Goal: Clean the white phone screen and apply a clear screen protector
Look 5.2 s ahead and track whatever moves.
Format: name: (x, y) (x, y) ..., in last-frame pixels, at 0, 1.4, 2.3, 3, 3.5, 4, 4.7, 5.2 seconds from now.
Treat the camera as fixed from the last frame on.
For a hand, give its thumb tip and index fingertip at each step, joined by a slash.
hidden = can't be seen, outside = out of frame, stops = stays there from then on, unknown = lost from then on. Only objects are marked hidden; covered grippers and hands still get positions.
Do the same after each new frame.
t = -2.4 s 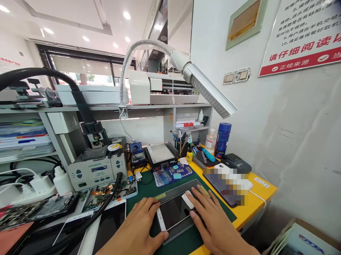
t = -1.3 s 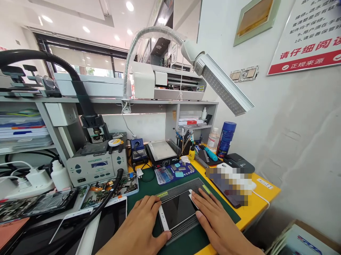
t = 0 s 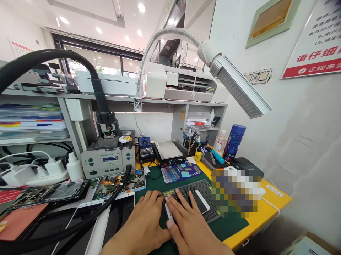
small white cleaning wipe: (166, 205) hidden (176, 205) (183, 206) (189, 206) (203, 195) (196, 206) (171, 218)
left hand: (168, 223)/(168, 204) (176, 229)/(171, 203) (171, 233)/(171, 205) unknown

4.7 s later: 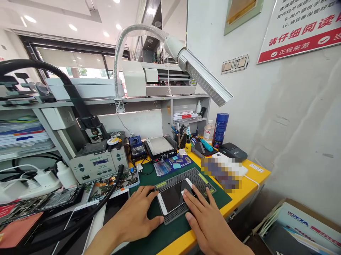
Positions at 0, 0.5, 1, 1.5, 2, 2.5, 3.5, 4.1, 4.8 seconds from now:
small white cleaning wipe: (183, 192) (161, 205) (156, 198) (172, 186) (185, 176) (191, 183) (171, 184) (176, 186) (181, 188)
left hand: (162, 218)/(161, 192) (158, 219)/(161, 192) (155, 219)/(158, 191) (158, 217)/(159, 190) (164, 214)/(161, 193) (163, 213)/(161, 193) (164, 214)/(161, 192) (154, 216)/(160, 190) (162, 218)/(160, 190)
right hand: (188, 217)/(181, 194) (164, 238)/(156, 212) (157, 225)/(152, 200) (164, 205)/(159, 188) (188, 189)/(184, 176) (196, 201)/(190, 183) (172, 201)/(168, 184) (155, 223)/(152, 199) (185, 211)/(179, 189)

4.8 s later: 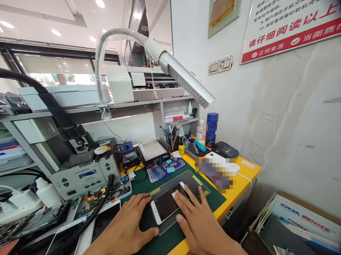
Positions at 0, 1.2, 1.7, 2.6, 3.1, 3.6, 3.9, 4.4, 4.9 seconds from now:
small white cleaning wipe: (174, 194) (169, 203) (152, 217) (162, 190) (179, 181) (188, 189) (187, 192) (182, 193) (165, 189)
right hand: (179, 218)/(172, 195) (174, 233)/(166, 207) (156, 251)/(148, 225) (165, 205)/(160, 190) (183, 195)/(179, 181) (191, 211)/(185, 191) (190, 216)/(185, 193) (183, 217)/(179, 194) (165, 208)/(162, 190)

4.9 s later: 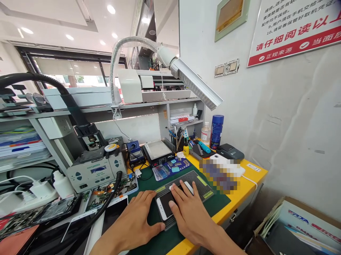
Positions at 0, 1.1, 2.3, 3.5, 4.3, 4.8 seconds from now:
small white cleaning wipe: (171, 187) (174, 187) (178, 195) (160, 207) (191, 191) (188, 184)
right hand: (171, 205)/(168, 188) (175, 207)/(172, 188) (180, 221)/(175, 197) (162, 235)/(156, 211) (195, 212)/(189, 192) (191, 202)/(187, 185)

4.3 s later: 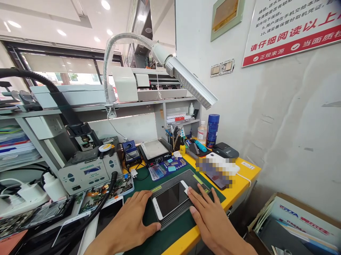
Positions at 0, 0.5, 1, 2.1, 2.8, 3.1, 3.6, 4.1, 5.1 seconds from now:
small white cleaning wipe: (187, 190) (184, 183) (179, 178) hidden (154, 211) (156, 212) (179, 195) (190, 188) (194, 186)
right hand: (191, 211)/(185, 191) (187, 201)/(183, 184) (181, 193)/(178, 179) (151, 217)/(148, 198) (155, 240)/(150, 213) (160, 241)/(152, 215) (186, 215)/(178, 195) (195, 200)/(189, 188) (198, 184)/(193, 183)

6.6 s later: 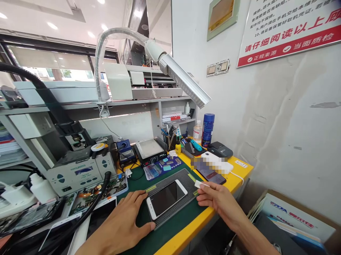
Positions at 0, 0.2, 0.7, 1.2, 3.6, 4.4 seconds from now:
small white cleaning wipe: (199, 184) (189, 172) (184, 171) (184, 171) hidden hidden
left hand: (152, 221)/(149, 193) (152, 222)/(149, 194) (152, 221)/(150, 194) (142, 204)/(147, 191) (140, 216)/(141, 197) (143, 218)/(144, 199)
right hand: (200, 184)/(198, 186) (191, 170)/(189, 174) (186, 155)/(186, 156) (182, 156)/(189, 161) (173, 163)/(174, 172) (172, 163)/(174, 169)

